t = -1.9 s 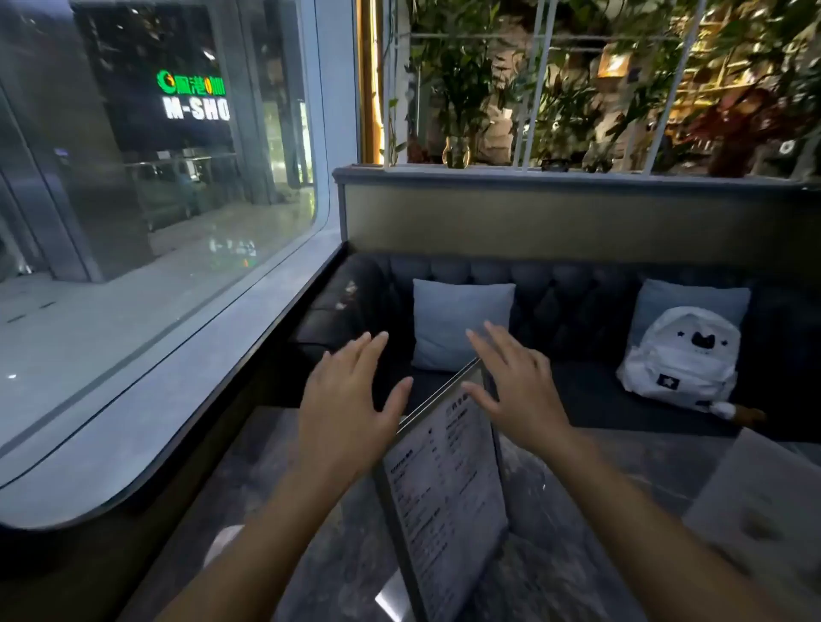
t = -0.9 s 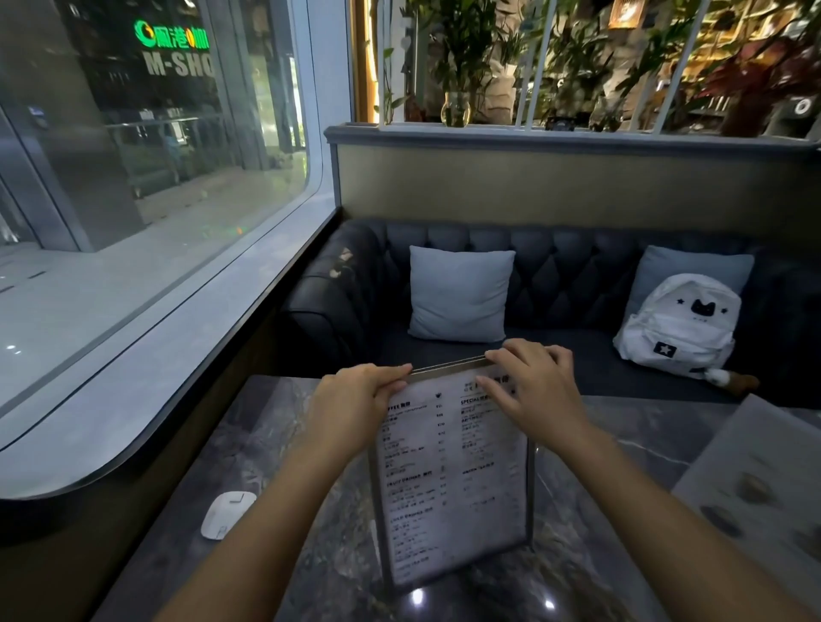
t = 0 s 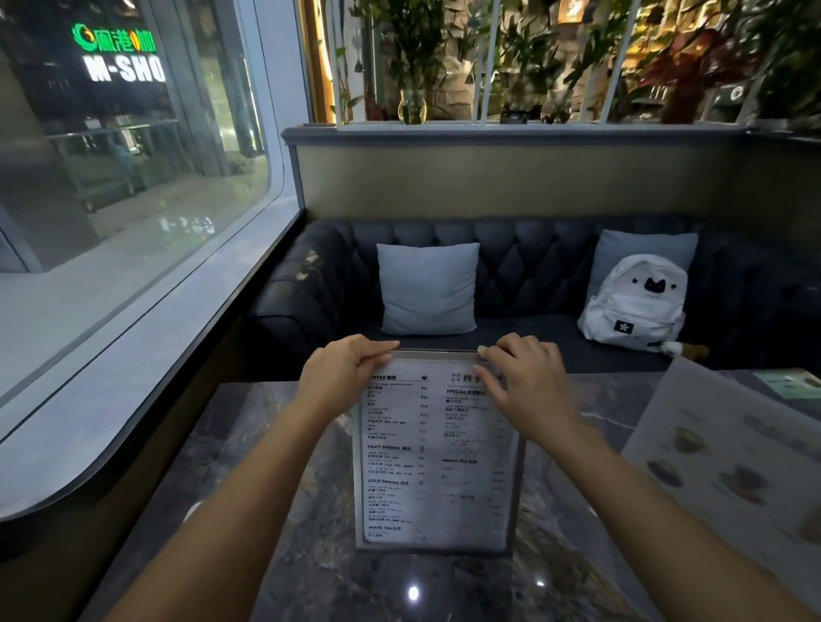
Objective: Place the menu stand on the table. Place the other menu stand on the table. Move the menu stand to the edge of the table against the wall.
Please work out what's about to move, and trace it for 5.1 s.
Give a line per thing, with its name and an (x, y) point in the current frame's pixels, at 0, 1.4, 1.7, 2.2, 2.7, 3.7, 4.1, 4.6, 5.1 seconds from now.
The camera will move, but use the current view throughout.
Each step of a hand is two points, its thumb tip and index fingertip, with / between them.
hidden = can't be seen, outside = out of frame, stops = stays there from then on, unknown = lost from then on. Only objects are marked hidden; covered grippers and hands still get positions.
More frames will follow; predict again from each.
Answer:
gray-framed text coffee menu stand: (436, 451) (498, 452) (498, 452) (498, 452) (498, 452) (443, 468) (431, 456) (437, 448) (429, 451)
white acrylic picture drinks menu stand: (738, 477) (757, 508) (744, 495) (730, 491) (721, 487) (694, 484) stops
left hand: (388, 351)/(398, 341) (713, 371)/(716, 377) (702, 381)/(709, 391) (721, 395)/(717, 408) (725, 396)/(720, 396) (377, 353)/(362, 340) (363, 400)/(363, 394) (363, 457)/(364, 450) (349, 468)/(350, 463)
right hand: (481, 370)/(486, 358) outside outside outside outside/(818, 383) (519, 362)/(524, 342) (519, 387)/(526, 372) (513, 452)/(512, 448) (508, 451)/(507, 447)

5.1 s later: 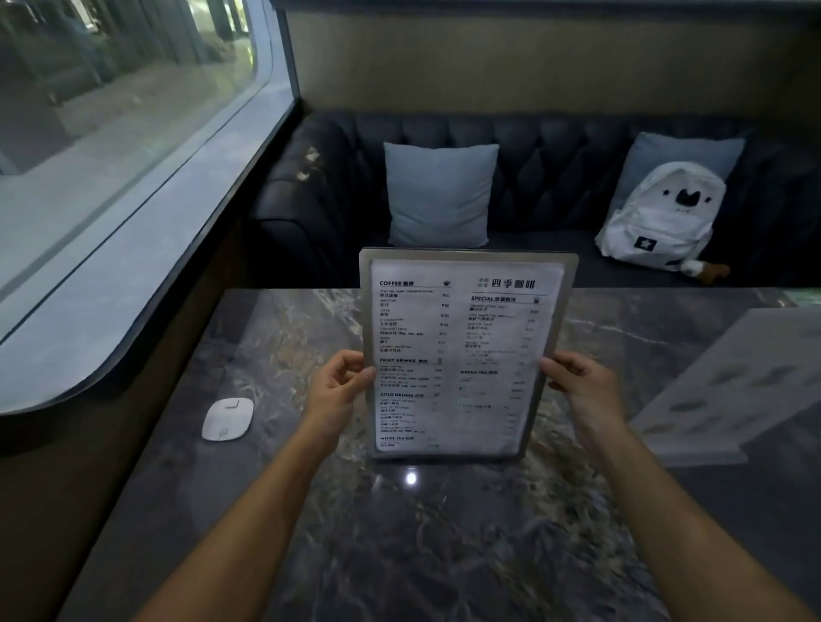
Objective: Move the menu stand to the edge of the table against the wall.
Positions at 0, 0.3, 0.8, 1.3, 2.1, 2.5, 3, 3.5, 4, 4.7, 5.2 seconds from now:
gray-framed text coffee menu stand: (458, 357) (378, 388) (127, 556) outside outside outside outside outside outside outside outside
left hand: (373, 372)/(375, 367) (291, 422)/(292, 423) outside outside outside outside outside outside outside outside (319, 588)/(310, 605)
right hand: (537, 360)/(537, 355) (471, 365)/(467, 357) (272, 450)/(269, 437) (163, 546)/(144, 539) (218, 578)/(223, 571) (197, 569)/(208, 584) (227, 583)/(246, 584) (185, 575)/(202, 579) (141, 569)/(166, 568) (225, 549)/(235, 538) (420, 489)/(416, 476)

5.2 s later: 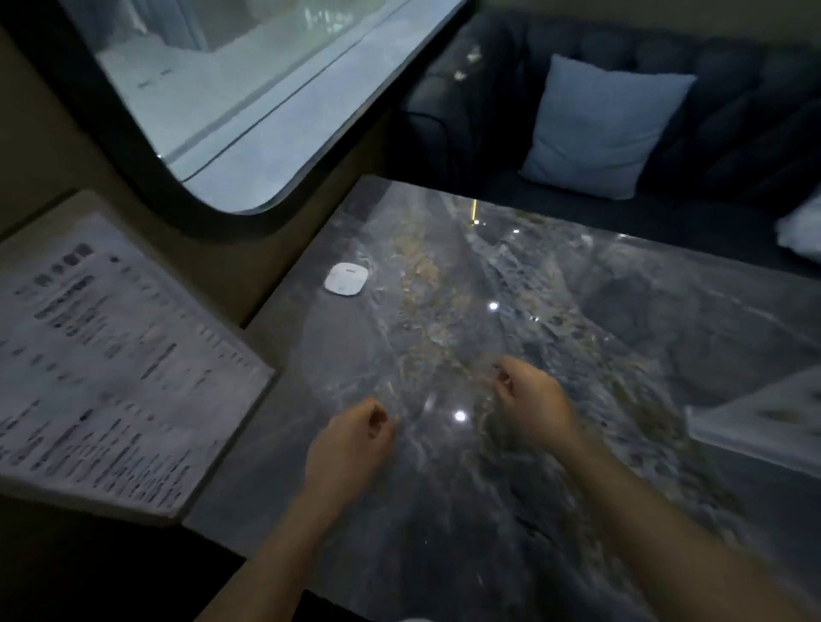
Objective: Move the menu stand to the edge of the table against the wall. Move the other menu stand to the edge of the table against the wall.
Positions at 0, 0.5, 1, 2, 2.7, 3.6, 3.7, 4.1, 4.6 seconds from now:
white acrylic picture drinks menu stand: (774, 417) (774, 417) (774, 417) (804, 326) (423, 248) (261, 228) (251, 219) (223, 207) (216, 203)
left hand: (395, 415)/(385, 425) (627, 416)/(607, 410) (796, 384)/(757, 352) (680, 285)/(673, 306) (324, 254)/(333, 276) (168, 259)/(184, 257) (166, 247)/(179, 249) (148, 207)/(157, 217) (128, 185)/(138, 212)
right hand: (496, 379)/(495, 369) (759, 469)/(766, 471) outside outside (490, 203)/(513, 199) (318, 166)/(328, 168) (307, 153)/(317, 162) (275, 124)/(283, 148) (243, 106)/(262, 141)

